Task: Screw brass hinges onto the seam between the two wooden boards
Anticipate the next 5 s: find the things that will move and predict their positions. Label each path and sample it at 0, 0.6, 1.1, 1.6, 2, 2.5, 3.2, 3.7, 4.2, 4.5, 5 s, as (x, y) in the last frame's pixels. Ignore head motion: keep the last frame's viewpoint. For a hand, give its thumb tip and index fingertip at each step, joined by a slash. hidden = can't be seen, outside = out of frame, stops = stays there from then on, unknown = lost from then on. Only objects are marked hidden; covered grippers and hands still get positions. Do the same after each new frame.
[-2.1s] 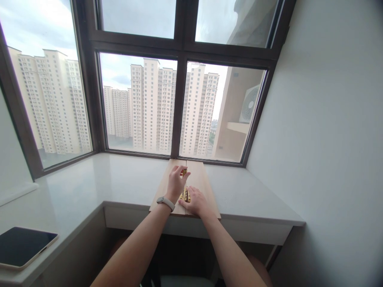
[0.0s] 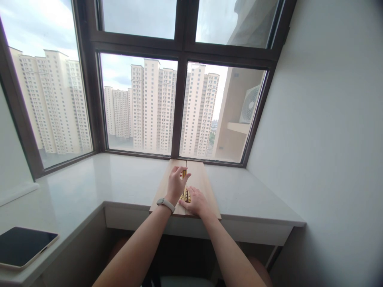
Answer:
yellow and black screwdriver: (184, 175) (185, 176) (185, 175) (186, 172) (202, 174) (207, 177) (206, 179) (202, 177) (198, 177) stops
small metal screw: hidden hidden hidden hidden (180, 182) (177, 184) (192, 193) stops
left hand: (190, 174)/(188, 170) (189, 173)/(188, 170) (188, 173)/(189, 169) (191, 171)/(190, 167) (181, 181)/(180, 181) (177, 185)/(178, 186) (191, 192)/(193, 195) (191, 194)/(194, 196) (191, 195)/(195, 191) stops
right hand: (182, 202)/(186, 188) (182, 202)/(186, 188) (182, 202)/(186, 188) (186, 178)/(188, 170) (200, 172)/(200, 169) (205, 175)/(206, 172) (204, 178)/(204, 176) (200, 176)/(201, 174) (196, 177)/(197, 174) (197, 176)/(197, 172) (195, 177)/(194, 170)

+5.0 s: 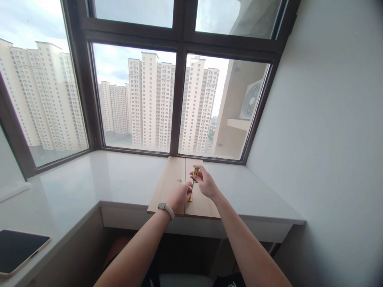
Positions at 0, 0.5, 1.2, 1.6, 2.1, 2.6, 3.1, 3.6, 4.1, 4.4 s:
left hand: (190, 193)/(193, 191) (190, 193)/(193, 192) (191, 194)/(192, 194) (192, 194)/(192, 193) (193, 193)/(193, 193) (197, 176)/(196, 167) (195, 174)/(196, 166) (199, 173)/(199, 167) stops
right hand: (195, 176)/(193, 168) (195, 176)/(191, 165) (192, 177)/(192, 166) (193, 171)/(194, 168) (196, 171)/(191, 168) (192, 171)/(194, 168) (192, 194)/(190, 193) stops

